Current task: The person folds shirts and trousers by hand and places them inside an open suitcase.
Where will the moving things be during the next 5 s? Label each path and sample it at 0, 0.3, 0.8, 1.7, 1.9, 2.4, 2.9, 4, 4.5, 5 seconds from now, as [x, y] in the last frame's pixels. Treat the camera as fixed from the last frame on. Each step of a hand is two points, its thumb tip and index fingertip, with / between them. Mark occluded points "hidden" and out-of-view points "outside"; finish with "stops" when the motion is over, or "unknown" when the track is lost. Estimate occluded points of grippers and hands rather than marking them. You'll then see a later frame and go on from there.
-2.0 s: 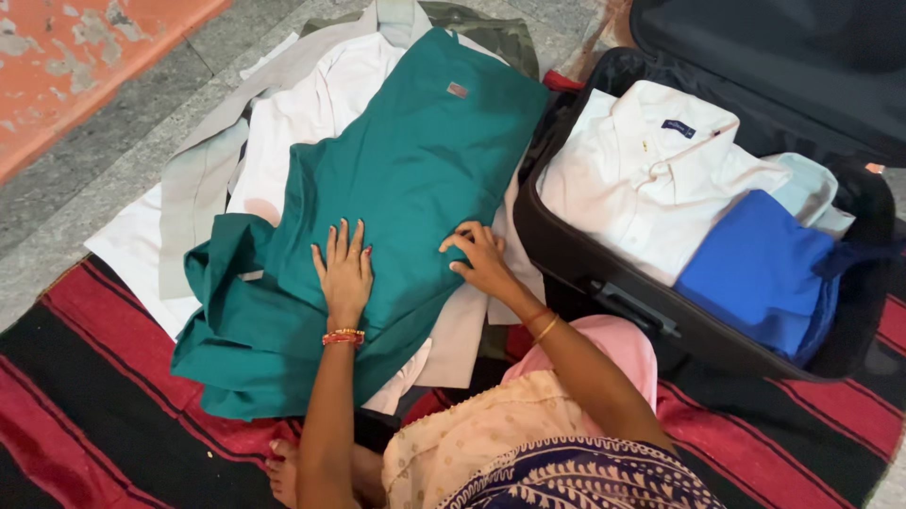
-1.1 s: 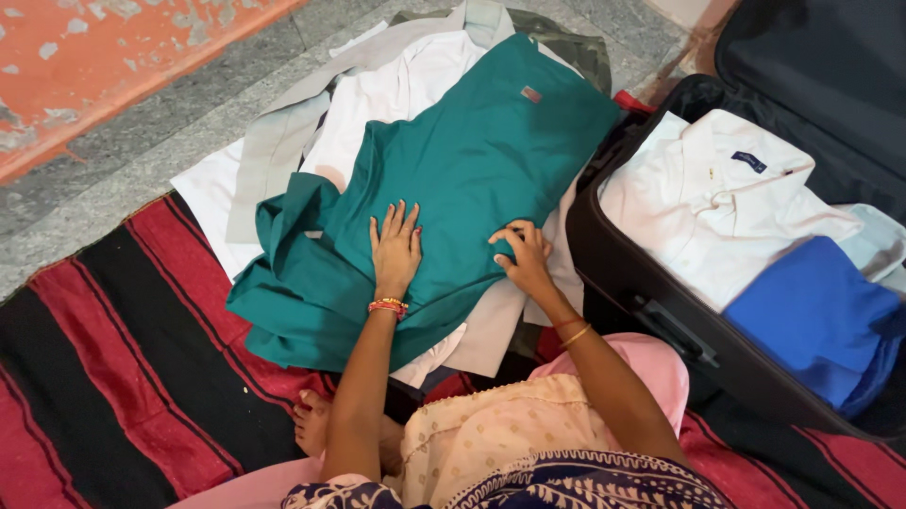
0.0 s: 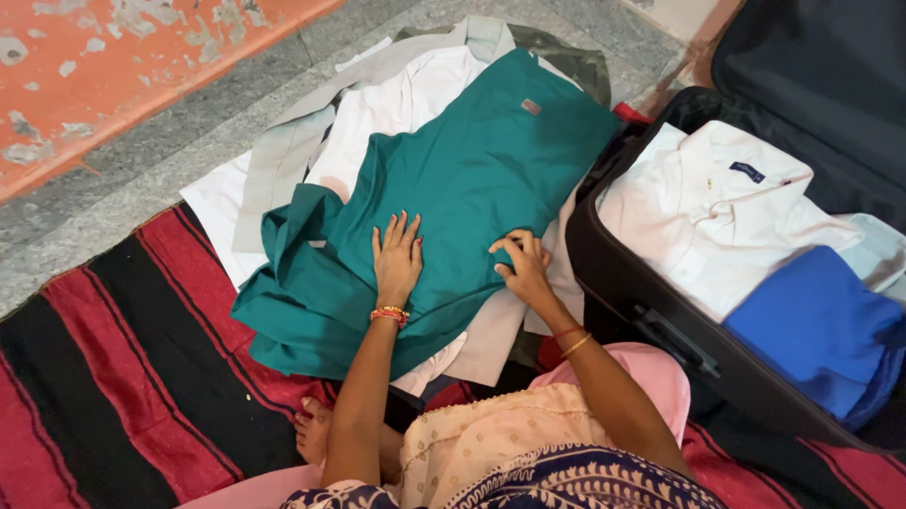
left hand: [417, 239]/[417, 217] [418, 239]/[418, 216] [449, 265]/[436, 232] [380, 210]/[369, 179] [383, 193]/[373, 158] [368, 158]/[375, 119] [308, 208]/[303, 186] [363, 221]/[349, 199] [385, 167]/[357, 133] [376, 115]/[361, 103]
right hand: [495, 269]/[492, 252] [495, 268]/[491, 252] [479, 280]/[469, 254] [444, 299]/[433, 270] [442, 300]/[432, 270] [441, 306]/[427, 273] [441, 312]/[423, 285] [428, 342]/[422, 331] [511, 247]/[520, 208] [505, 229]/[514, 190]

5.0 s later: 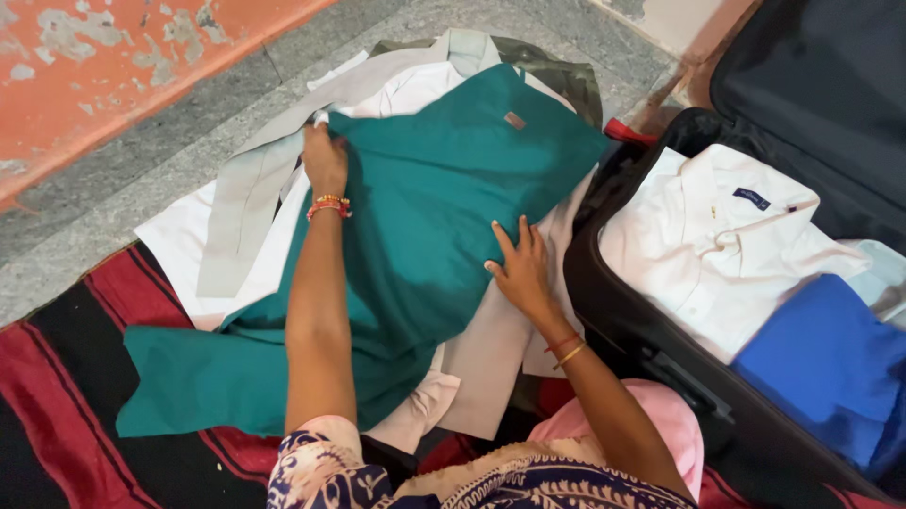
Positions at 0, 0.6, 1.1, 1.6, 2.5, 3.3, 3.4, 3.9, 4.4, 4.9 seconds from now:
teal green trousers: [418, 240] [401, 239] [393, 215] [420, 213] [412, 239] stops
left hand: [343, 140]/[326, 128] [477, 334]/[469, 277] [410, 286]/[427, 261] [496, 298]/[497, 257] [326, 322]/[309, 282] [377, 353]/[367, 322] [357, 351]/[352, 329] [329, 274]/[327, 270] [304, 294]/[306, 278] [334, 289]/[327, 286]
right hand: [488, 264]/[496, 222] [537, 167]/[562, 162] [539, 101]/[554, 68] [572, 99]/[593, 79] [410, 350]/[395, 320] [412, 329]/[403, 320] [411, 338]/[404, 327] [409, 339]/[398, 325] [421, 322]/[400, 291] [390, 378]/[371, 361]

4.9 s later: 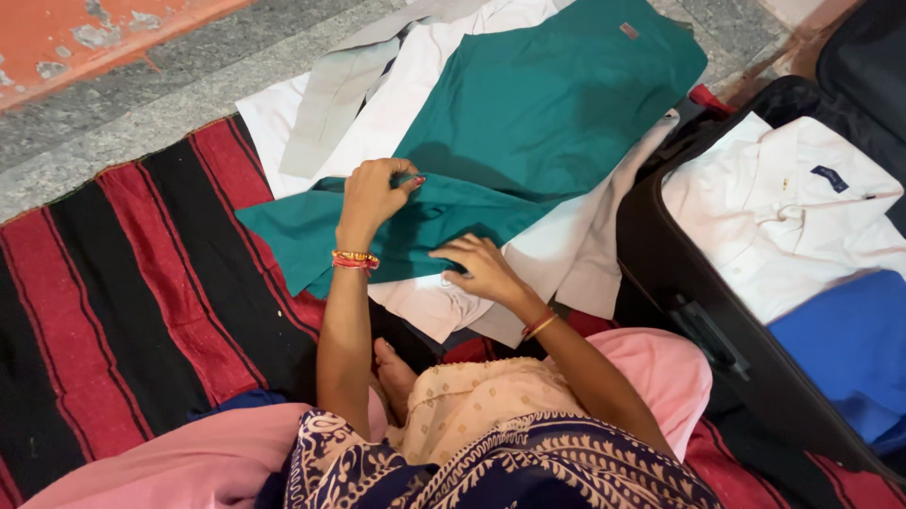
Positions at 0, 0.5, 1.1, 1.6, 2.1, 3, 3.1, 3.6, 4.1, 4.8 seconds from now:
teal green trousers: [498, 153] [504, 155] [510, 152] [502, 146] [504, 142] [525, 135] [523, 135] [522, 142] stops
left hand: [420, 179]/[414, 176] [434, 264]/[444, 261] [429, 156]/[409, 131] [416, 123]/[409, 84] [400, 219]/[397, 212] [413, 201]/[414, 191] [410, 214]/[401, 201] [454, 203]/[462, 193] [459, 198]/[455, 180] [410, 226]/[417, 189]
right hand: [448, 278]/[435, 258] [481, 300]/[464, 296] [514, 230]/[528, 185] [488, 233]/[497, 188] [463, 238]/[464, 201] [550, 182]/[553, 178] [552, 188]/[554, 182] [474, 236]/[473, 203] [473, 227]/[479, 183] [490, 227]/[485, 210]

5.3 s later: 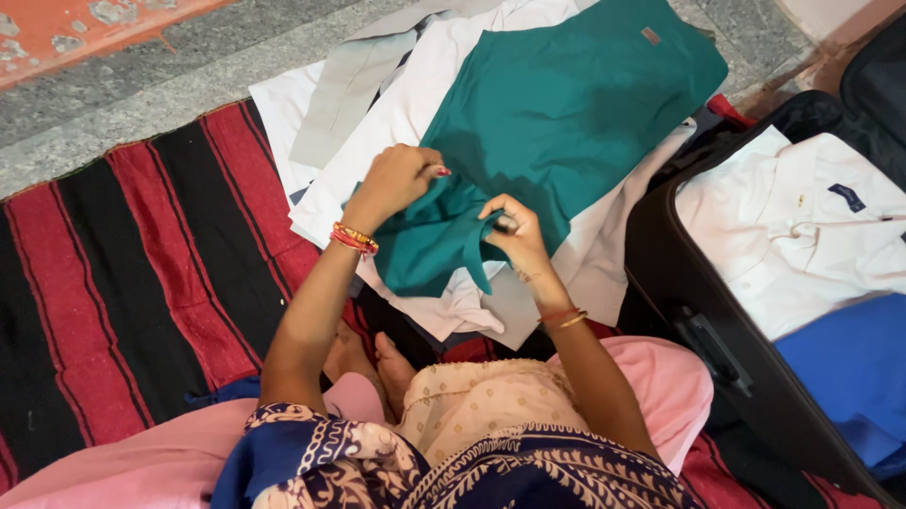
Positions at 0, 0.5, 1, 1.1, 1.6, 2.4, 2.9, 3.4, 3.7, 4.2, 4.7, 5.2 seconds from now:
teal green trousers: [535, 146] [537, 146] [542, 144] [542, 145] [546, 142] [550, 145] [505, 176] [531, 143] [553, 146] [549, 147] [546, 147] [533, 157]
left hand: [442, 170]/[437, 173] [460, 220]/[494, 179] [477, 196]/[474, 184] [487, 202]/[485, 184] [510, 229]/[522, 212] [467, 174]/[477, 153] [210, 310]/[275, 301] [474, 78]/[501, 68] [539, 114]/[560, 82] [405, 177]/[397, 175] [417, 213]/[402, 192] [383, 225]/[374, 190]
right hand: [480, 234]/[484, 218] [486, 228]/[507, 178] [526, 198]/[537, 185] [524, 196]/[539, 182] [536, 201]/[549, 198] [515, 205]/[534, 182] [497, 294]/[479, 270] [476, 291]/[483, 293] [490, 278]/[487, 266] [486, 269]/[483, 264] [475, 300]/[477, 288] [464, 323]/[476, 314]

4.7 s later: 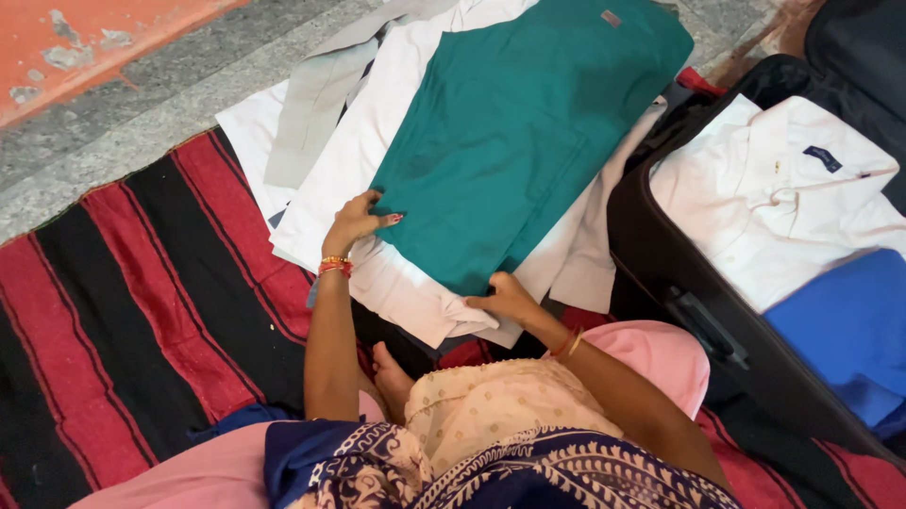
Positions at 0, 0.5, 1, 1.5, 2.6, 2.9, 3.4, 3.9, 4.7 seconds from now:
teal green trousers: [521, 141] [510, 152] [513, 155] [507, 153] [512, 155] [510, 156] [526, 150] stops
left hand: [399, 220]/[382, 200] [366, 236]/[353, 202] [491, 293]/[487, 253] [481, 293]/[489, 266] [443, 100]/[422, 70] [449, 82]/[428, 68] [510, 130]/[521, 102] [416, 204]/[405, 164] [441, 182]/[433, 161]
right hand: [466, 302]/[467, 290] [458, 325]/[469, 315] [535, 207]/[556, 196] [551, 148]/[554, 133] [500, 256]/[483, 208] [502, 255]/[485, 208] [502, 256]/[486, 209] [498, 258]/[484, 215] [498, 259]/[482, 216]

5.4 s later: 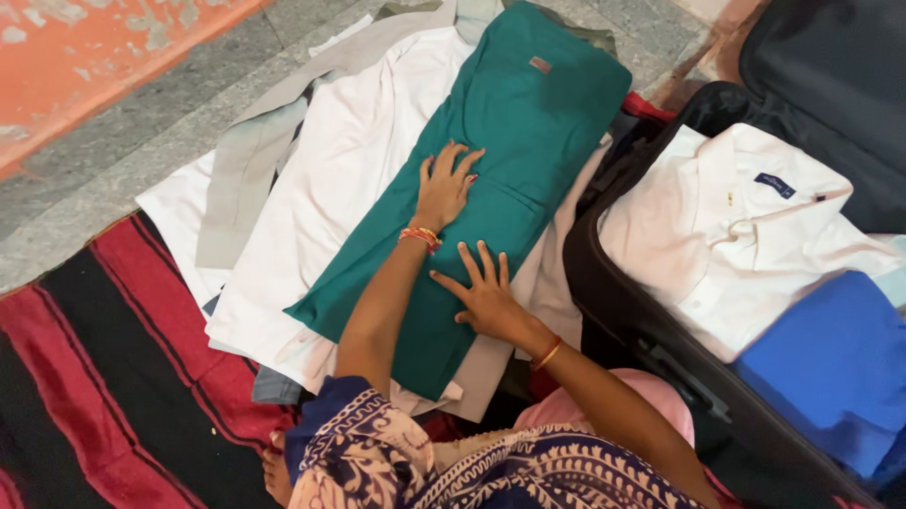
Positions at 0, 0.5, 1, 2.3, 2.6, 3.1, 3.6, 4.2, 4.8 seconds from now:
teal green trousers: [471, 205] [468, 207] [471, 202] [460, 221] [399, 289] [413, 263] [435, 236] [428, 243] [428, 243]
left hand: [472, 176]/[477, 149] [418, 242]/[427, 222] [327, 284]/[307, 294] [290, 297]/[290, 285] [194, 365]/[218, 363] [299, 250]/[298, 243] [357, 213]/[355, 201] [404, 269]/[405, 232] [341, 390]/[389, 317]
right hand: [457, 321]/[432, 278] [452, 322]/[430, 280] [416, 362]/[410, 317] [425, 388]/[418, 370] [399, 500]/[373, 476] [447, 334]/[445, 323] [481, 279]/[481, 267] [425, 320]/[420, 279] [429, 354]/[425, 307]

